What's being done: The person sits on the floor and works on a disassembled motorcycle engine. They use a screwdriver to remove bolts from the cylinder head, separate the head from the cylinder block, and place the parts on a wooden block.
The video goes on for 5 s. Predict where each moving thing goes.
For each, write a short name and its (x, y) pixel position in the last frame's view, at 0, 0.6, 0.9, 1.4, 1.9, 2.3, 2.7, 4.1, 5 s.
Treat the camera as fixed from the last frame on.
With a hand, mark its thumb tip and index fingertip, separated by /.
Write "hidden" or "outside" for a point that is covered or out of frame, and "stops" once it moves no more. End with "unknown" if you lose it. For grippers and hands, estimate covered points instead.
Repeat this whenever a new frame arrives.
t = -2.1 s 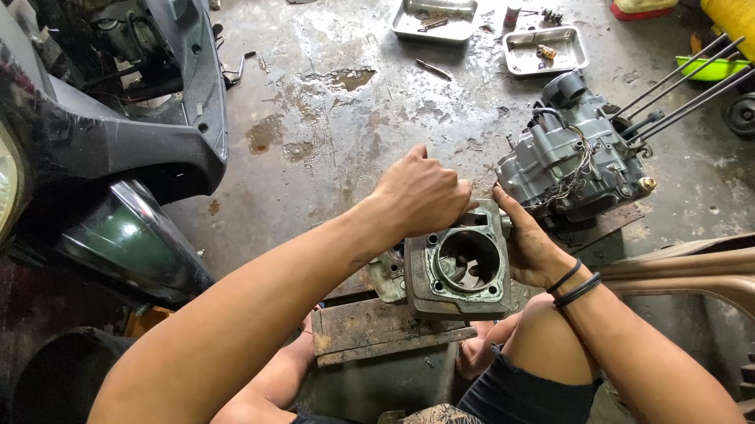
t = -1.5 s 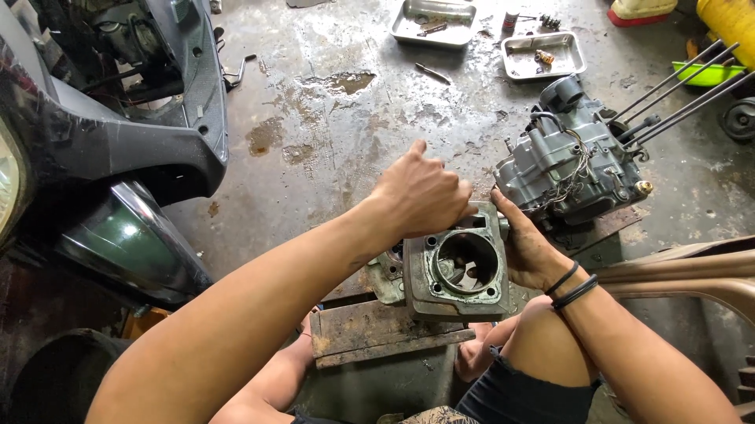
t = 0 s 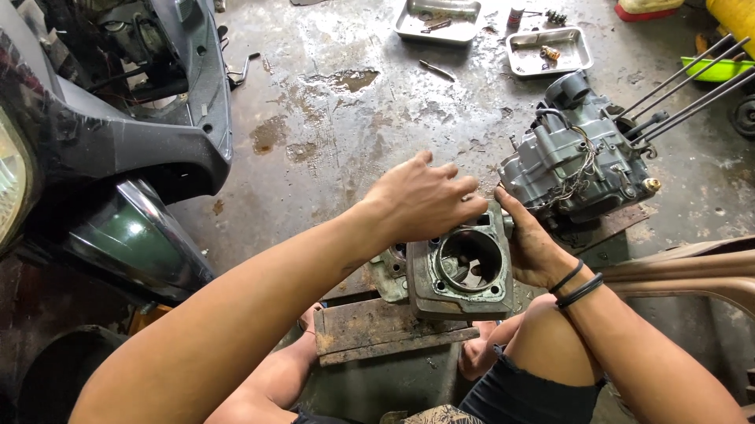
left hand: (455, 199)/(463, 204) (454, 205)/(452, 199) (463, 198)/(440, 207) (465, 196)/(442, 209) (462, 192)/(443, 206) (453, 194)/(437, 213) (457, 194)/(454, 205) (462, 201)/(452, 194) (469, 198)/(450, 199)

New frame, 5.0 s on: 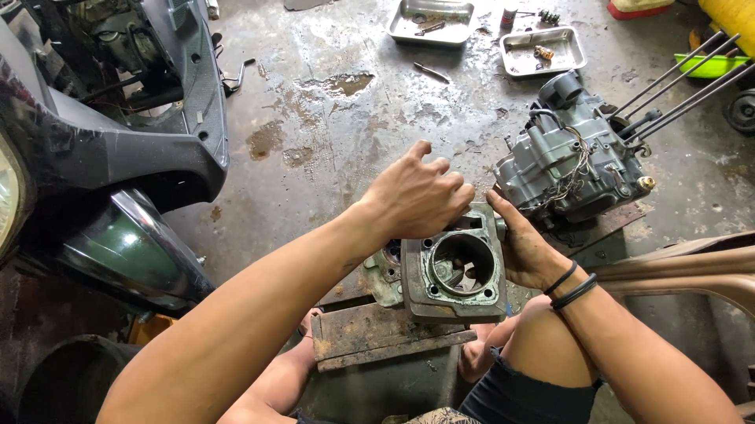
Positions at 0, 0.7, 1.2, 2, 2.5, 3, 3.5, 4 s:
left hand: (461, 201)/(443, 202) (451, 202)/(443, 203) (458, 203)/(450, 198) (471, 210)/(429, 207) (470, 208)/(441, 199) (463, 208)/(449, 206) (446, 208)/(442, 201) (461, 210)/(432, 212)

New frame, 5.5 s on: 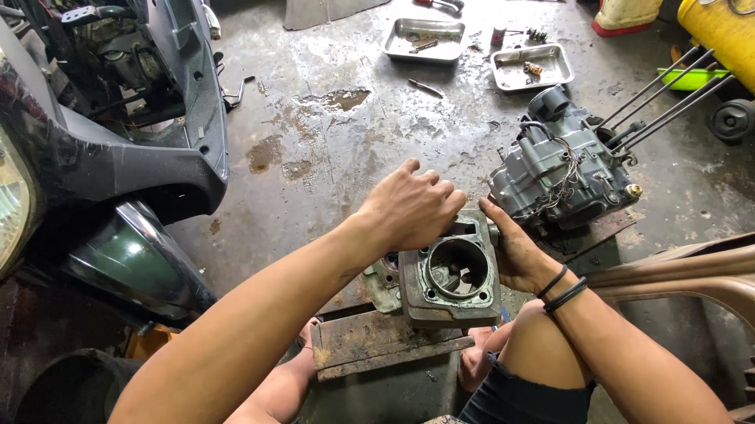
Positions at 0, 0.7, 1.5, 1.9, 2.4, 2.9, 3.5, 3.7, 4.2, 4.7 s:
left hand: (449, 210)/(437, 211) (457, 209)/(431, 222) (461, 221)/(440, 218) (457, 222)/(443, 214) (444, 205)/(458, 203) (446, 220)/(452, 206) (444, 221)/(447, 207) (444, 220)/(447, 208) (447, 220)/(449, 207) (448, 209)/(451, 208)
right hand: (480, 200)/(453, 228) (478, 202)/(452, 229) (478, 200)/(448, 230) (478, 202)/(449, 230) (490, 202)/(467, 222) (476, 227)/(465, 227) (502, 254)/(494, 253) (495, 261)/(487, 260) (472, 227)/(467, 227) (476, 229)/(473, 228)

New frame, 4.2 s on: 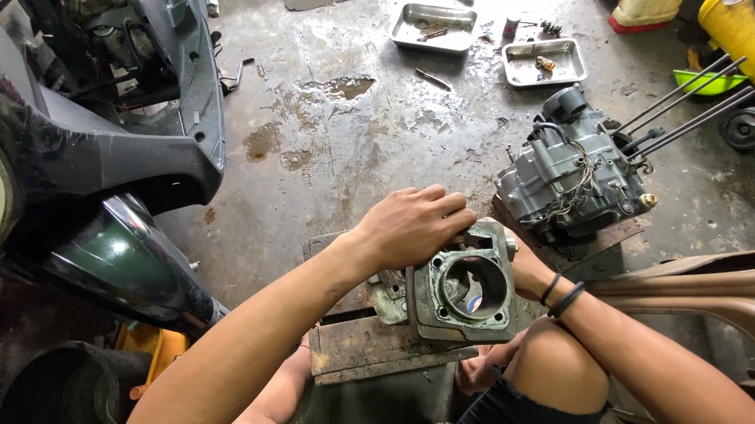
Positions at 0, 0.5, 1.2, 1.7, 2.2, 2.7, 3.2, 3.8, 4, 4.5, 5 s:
finned metal cylinder block: (462, 284) (462, 283) (461, 282) (464, 281) (470, 291) (455, 324) (322, 377) (339, 350) (336, 358) (344, 356) (344, 356)
long thin metal rod: hidden hidden hidden hidden (440, 284) (418, 323) (278, 367) (284, 353) (278, 353) (339, 292) (358, 283)
left hand: (466, 233)/(468, 218) (468, 221)/(469, 218) (468, 228)/(482, 221) (484, 196)/(497, 184) (414, 318)/(421, 313) (371, 363)/(383, 353) (259, 397)/(266, 392) (282, 369)/(286, 359) (273, 375)/(287, 371) (287, 301)/(290, 292) (306, 293)/(311, 286)
right hand: (484, 234)/(478, 233) (488, 236)/(484, 235) (489, 240)/(486, 235) (482, 235)/(481, 231) (492, 234)/(496, 232) (497, 238)/(494, 233) (341, 313)/(341, 313) (355, 302)/(357, 301) (340, 320)/(338, 314) (397, 260)/(411, 242) (423, 257)/(426, 237)

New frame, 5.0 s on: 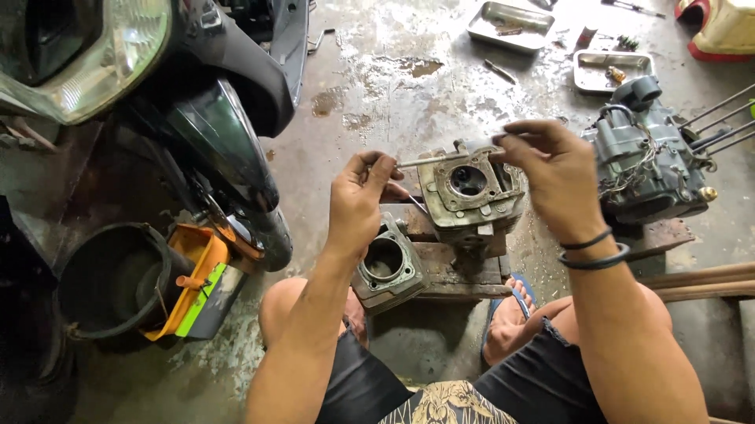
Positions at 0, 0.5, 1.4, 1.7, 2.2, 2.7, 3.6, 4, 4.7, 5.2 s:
finned metal cylinder block: (385, 265) (385, 265) (385, 265) (385, 265) (385, 265) (385, 264) (393, 256) (380, 248) (364, 263) (366, 264)
long thin metal rod: (433, 159) (433, 159) (356, 221) (356, 222) hidden hidden (384, 212) (381, 218) (371, 238) (373, 236)
left hand: (386, 158)/(387, 160) (404, 157)/(403, 159) (357, 211)/(347, 213) (356, 210)/(347, 209) (372, 224)/(362, 226) (371, 237)/(361, 224) (389, 237)/(385, 230) (373, 242)/(375, 242) (340, 253)/(351, 267) (354, 268)/(358, 250)
right hand: (500, 139)/(505, 125) (558, 133)/(563, 121) (495, 170)/(499, 161) (494, 170)/(498, 163) (491, 175)/(495, 167) (493, 174)/(498, 166) (494, 181)/(497, 171) (506, 172)/(509, 164) (519, 152)/(528, 157) (525, 169)/(547, 172)

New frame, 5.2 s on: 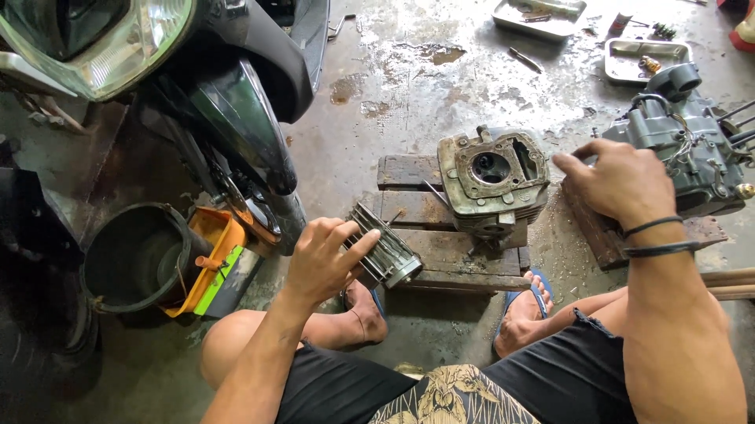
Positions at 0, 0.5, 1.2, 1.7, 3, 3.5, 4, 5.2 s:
finned metal cylinder block: (382, 249) (381, 249) (382, 247) (381, 247) (370, 261) (374, 258) stops
long thin metal rod: (390, 220) (390, 221) (390, 223) (391, 221) (377, 240) (381, 236) (382, 235) (388, 229)
dark slender pliers-like tool: hidden hidden (427, 198) (398, 216) (377, 239) hidden hidden hidden
left hand: (370, 251)/(375, 233) (372, 252)/(374, 229) (368, 254)/(370, 232) (368, 255)/(370, 233) (351, 272)/(359, 254) (352, 264)/(362, 247) (352, 262)/(363, 245) (357, 260)/(368, 243)
right hand: (550, 155)/(574, 159) (540, 165)/(559, 172) (446, 219)/(452, 212) (420, 232)/(426, 228) (400, 264)/(398, 260) (443, 264)/(431, 251) (436, 241)/(430, 235) (410, 227)/(403, 214)

